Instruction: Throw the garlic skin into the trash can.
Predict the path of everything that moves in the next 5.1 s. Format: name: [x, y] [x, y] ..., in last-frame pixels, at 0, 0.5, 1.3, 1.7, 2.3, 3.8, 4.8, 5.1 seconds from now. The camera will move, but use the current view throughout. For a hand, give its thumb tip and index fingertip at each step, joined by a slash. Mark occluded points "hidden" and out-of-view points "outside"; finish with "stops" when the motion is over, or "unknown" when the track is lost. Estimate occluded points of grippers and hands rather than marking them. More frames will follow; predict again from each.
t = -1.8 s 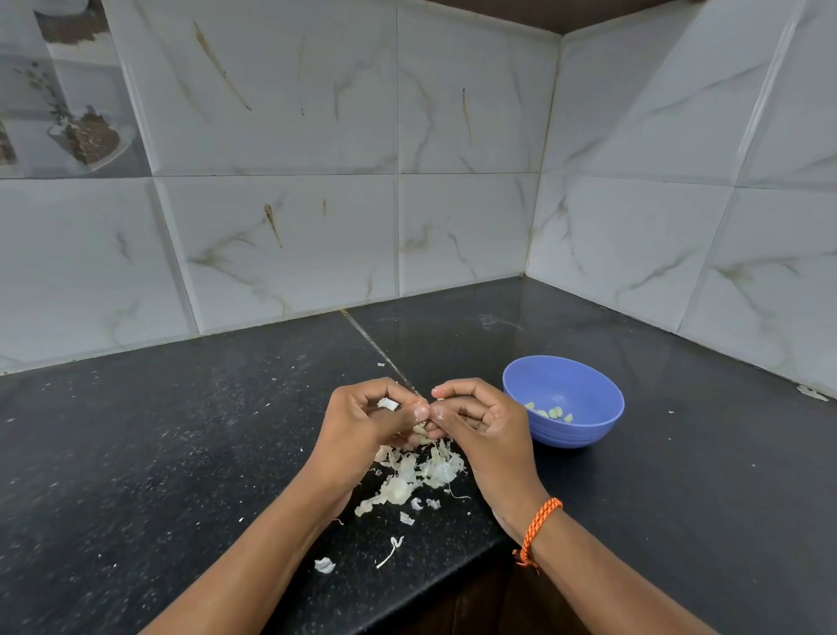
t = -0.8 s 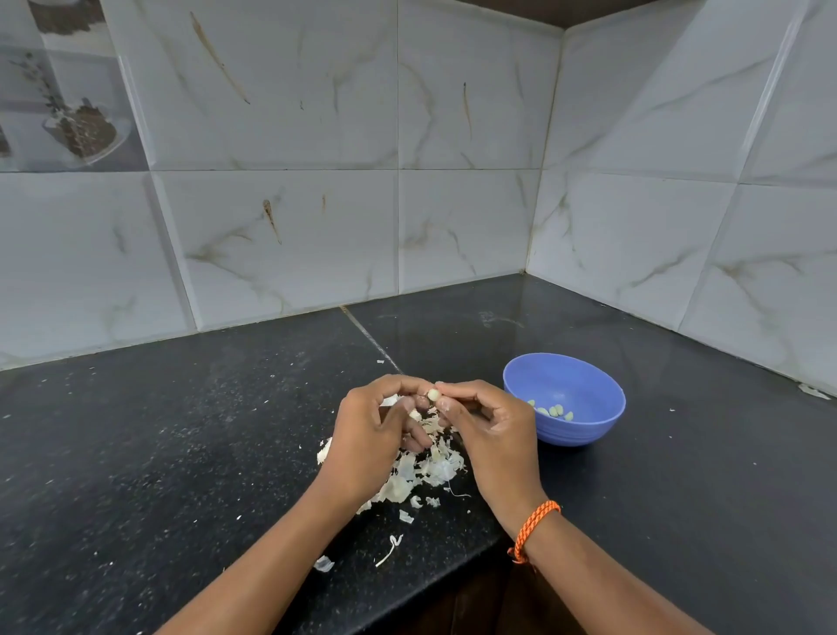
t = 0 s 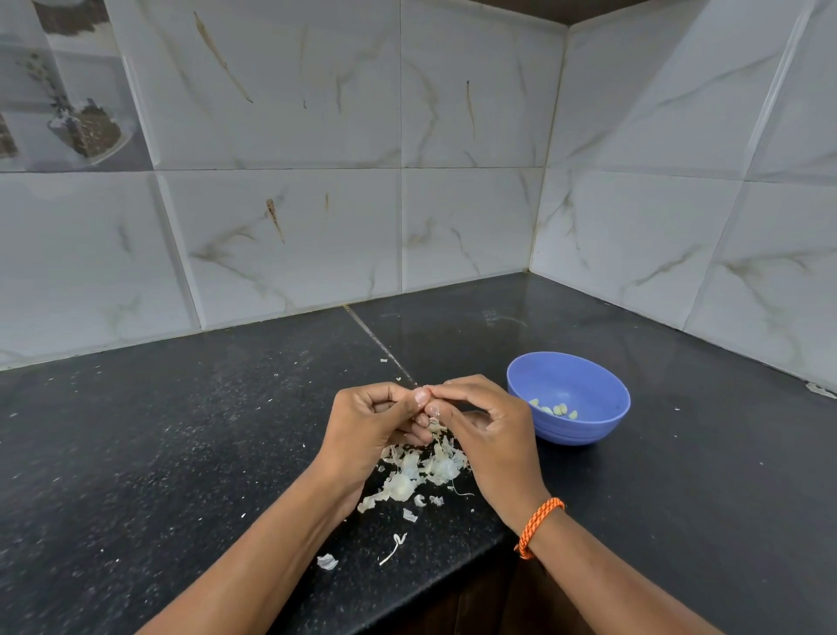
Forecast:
left hand: [424, 394]/[427, 412] [424, 400]/[435, 406] [424, 392]/[427, 398] [420, 394]/[416, 396] [431, 405]/[422, 406] [401, 381]/[419, 367] [429, 402]/[427, 398] [428, 402]/[424, 399]
right hand: [435, 404]/[430, 388] [444, 396]/[444, 390] [459, 382]/[443, 410] [425, 411]/[424, 390] [428, 420]/[432, 381] [443, 398]/[444, 370] [439, 398]/[448, 376] [437, 398]/[441, 371]

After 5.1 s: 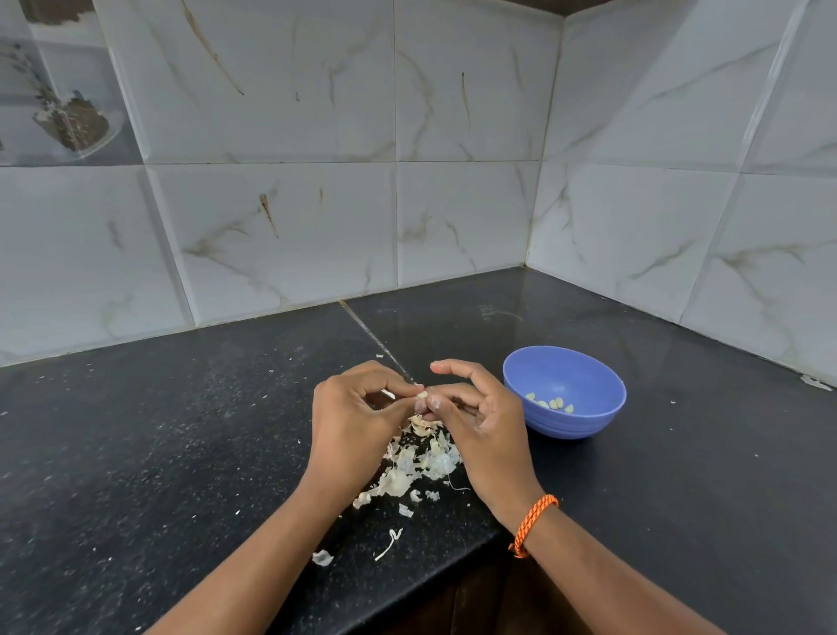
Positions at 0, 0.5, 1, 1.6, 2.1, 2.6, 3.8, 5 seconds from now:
small garlic clove: [424, 395] [433, 391] [428, 396] [521, 358] hidden hidden hidden hidden
left hand: [423, 397]/[419, 394] [409, 387]/[422, 375] [428, 398]/[426, 390] [388, 402]/[404, 386] [386, 404]/[385, 400] [340, 405]/[382, 402] [380, 400]/[383, 391] [390, 409]/[407, 387]
right hand: [432, 393]/[436, 366] [443, 390]/[436, 372] [441, 393]/[441, 375] [536, 362]/[516, 344] [514, 353]/[493, 348] [392, 409]/[383, 413] [413, 401]/[407, 400] [439, 410]/[436, 408]

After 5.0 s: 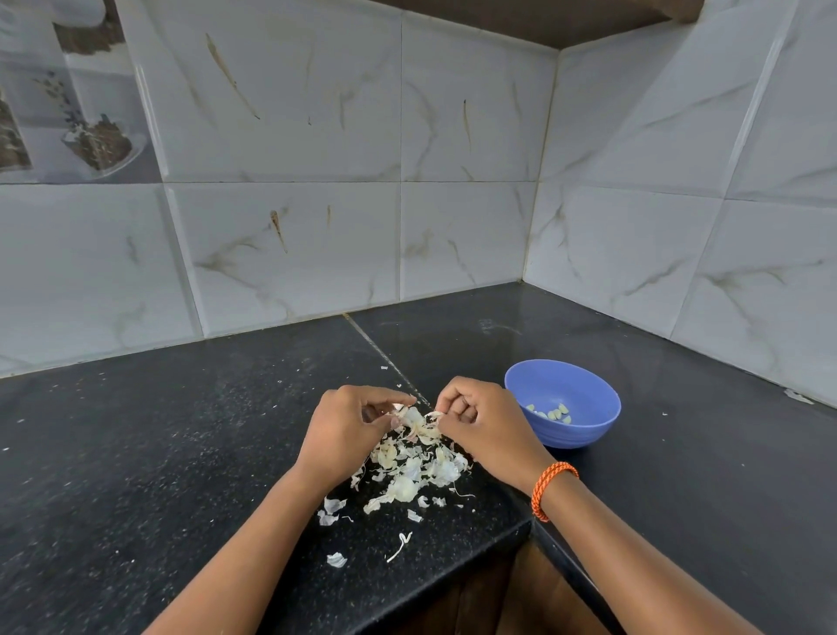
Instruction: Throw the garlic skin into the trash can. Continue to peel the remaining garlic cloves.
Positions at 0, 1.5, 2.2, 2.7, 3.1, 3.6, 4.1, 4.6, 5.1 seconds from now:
slender garlic clove: [437, 415] [437, 404] [439, 410] [438, 408] [438, 403] [421, 398] stops
left hand: [398, 419]/[414, 398] [426, 410]/[432, 408] [433, 418]/[441, 405] [430, 413]/[436, 407] [427, 406]/[432, 399] [412, 398]/[414, 393] [423, 408]/[421, 401] [434, 406]/[425, 392] [414, 399]/[419, 405]
right hand: [445, 420]/[442, 418] [444, 407]/[440, 408] [440, 420]/[444, 425] [440, 412]/[437, 420] [454, 399]/[444, 416] [454, 378]/[441, 415] [445, 392]/[435, 402] [438, 401]/[447, 410] [442, 395]/[437, 399]

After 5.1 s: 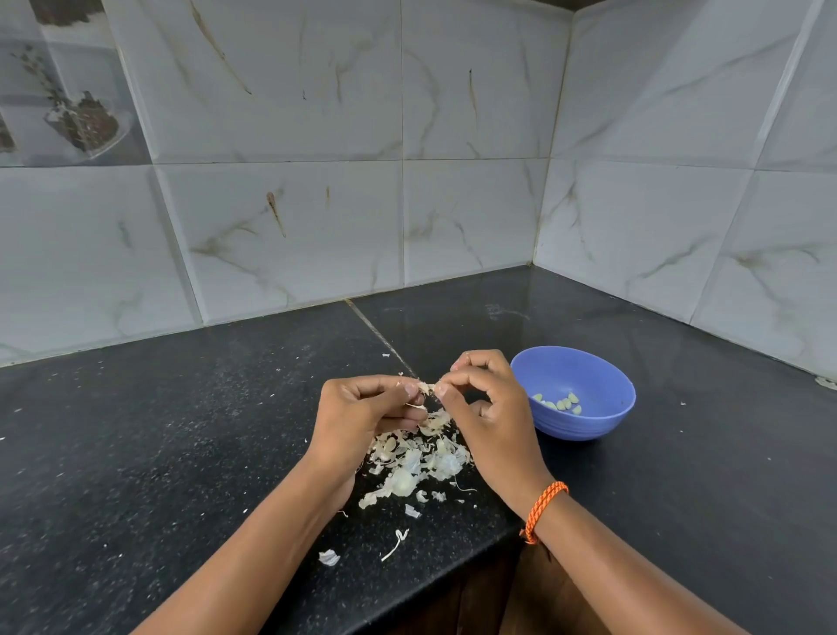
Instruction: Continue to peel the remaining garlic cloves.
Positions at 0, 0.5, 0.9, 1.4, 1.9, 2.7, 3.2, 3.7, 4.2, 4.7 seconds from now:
slender garlic clove: [425, 388] [429, 396] [419, 385] [431, 389] [509, 360] hidden hidden hidden hidden hidden
small garlic clove: hidden hidden hidden hidden hidden hidden hidden hidden [408, 398] [424, 391]
left hand: [412, 388]/[417, 394] [419, 397]/[426, 405] [408, 386]/[413, 393] [418, 391]/[423, 395] [395, 391]/[400, 393] [384, 396]/[389, 401] [385, 394]/[392, 396] [392, 421]/[395, 421] [404, 394]/[409, 390] [417, 393]/[416, 394]
right hand: [442, 384]/[436, 388] [441, 391]/[441, 398] [444, 387]/[445, 368] [446, 387]/[456, 354] [527, 356]/[517, 328] [417, 414]/[405, 420] [416, 397]/[410, 406] [430, 402]/[418, 416] [412, 398]/[416, 400] [443, 388]/[431, 390]

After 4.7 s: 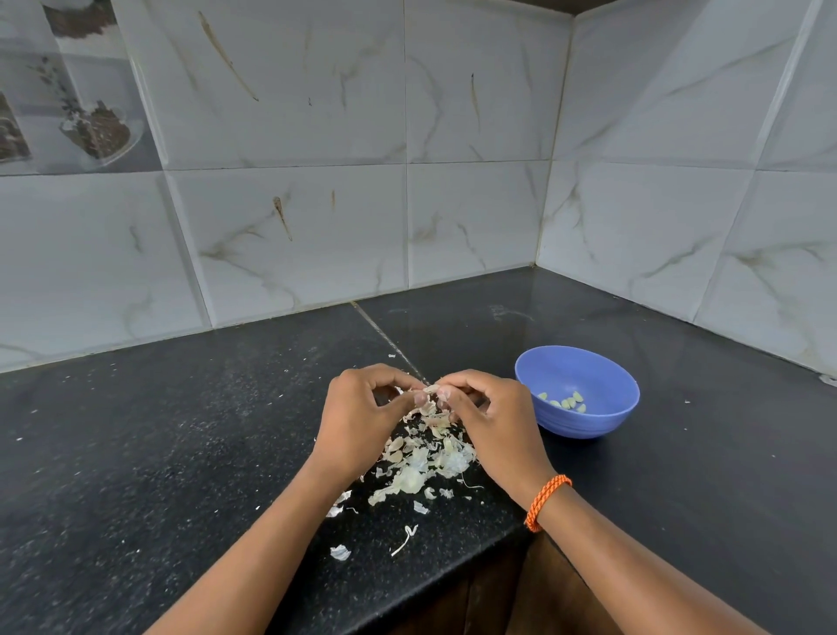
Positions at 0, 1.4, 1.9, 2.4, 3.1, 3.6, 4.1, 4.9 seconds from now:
small garlic clove: [430, 390] [448, 382] [456, 370] hidden hidden hidden hidden hidden
left hand: [423, 392]/[423, 394] [414, 396]/[415, 401] [395, 388]/[399, 398] [399, 403]/[396, 401] [390, 410]/[383, 414] [383, 395]/[392, 393] [420, 403]/[426, 401] [429, 397]/[427, 404]
right hand: [449, 387]/[437, 389] [458, 380]/[451, 363] [464, 364]/[456, 354] [555, 343]/[533, 340] [392, 430]/[384, 432] [406, 404]/[400, 413] [432, 400]/[428, 401] [439, 399]/[430, 390]

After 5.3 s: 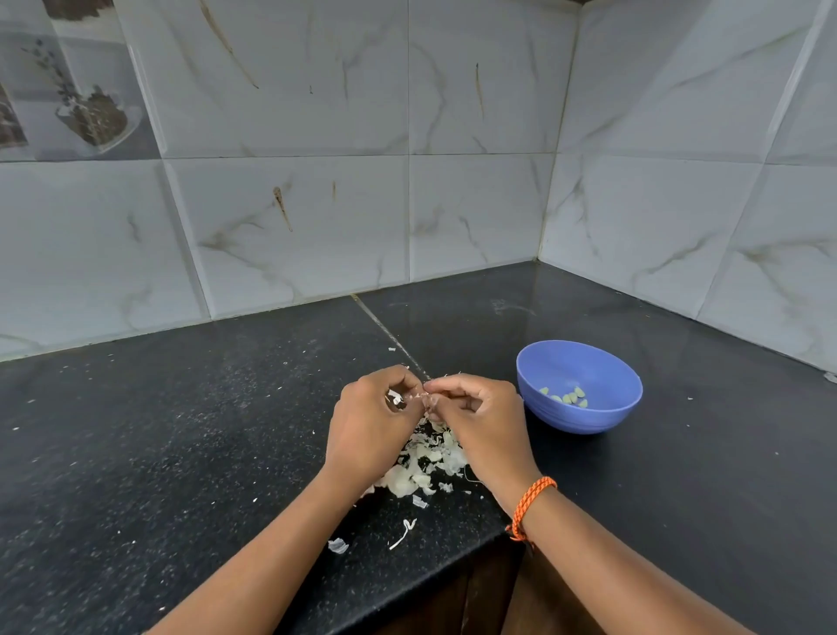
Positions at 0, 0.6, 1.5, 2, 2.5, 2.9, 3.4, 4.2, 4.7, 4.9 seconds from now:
small garlic clove: [426, 397] [432, 401] [440, 407] [441, 397] [435, 398] [438, 397] [443, 391] hidden hidden hidden
left hand: [423, 395]/[423, 400] [409, 403]/[420, 403] [415, 385]/[420, 383] [436, 396]/[438, 398] [429, 397]/[429, 405] [433, 392]/[434, 402] [433, 389]/[440, 396] [427, 397]/[418, 400] [423, 381]/[419, 389] [391, 376]/[416, 393]
right hand: [433, 399]/[427, 388] [448, 420]/[419, 435] [442, 407]/[439, 404] [452, 401]/[447, 393] [447, 401]/[442, 391] [448, 396]/[441, 389] [453, 390]/[451, 381] [475, 410]/[466, 421] [488, 365]/[479, 375] [467, 416]/[458, 425]

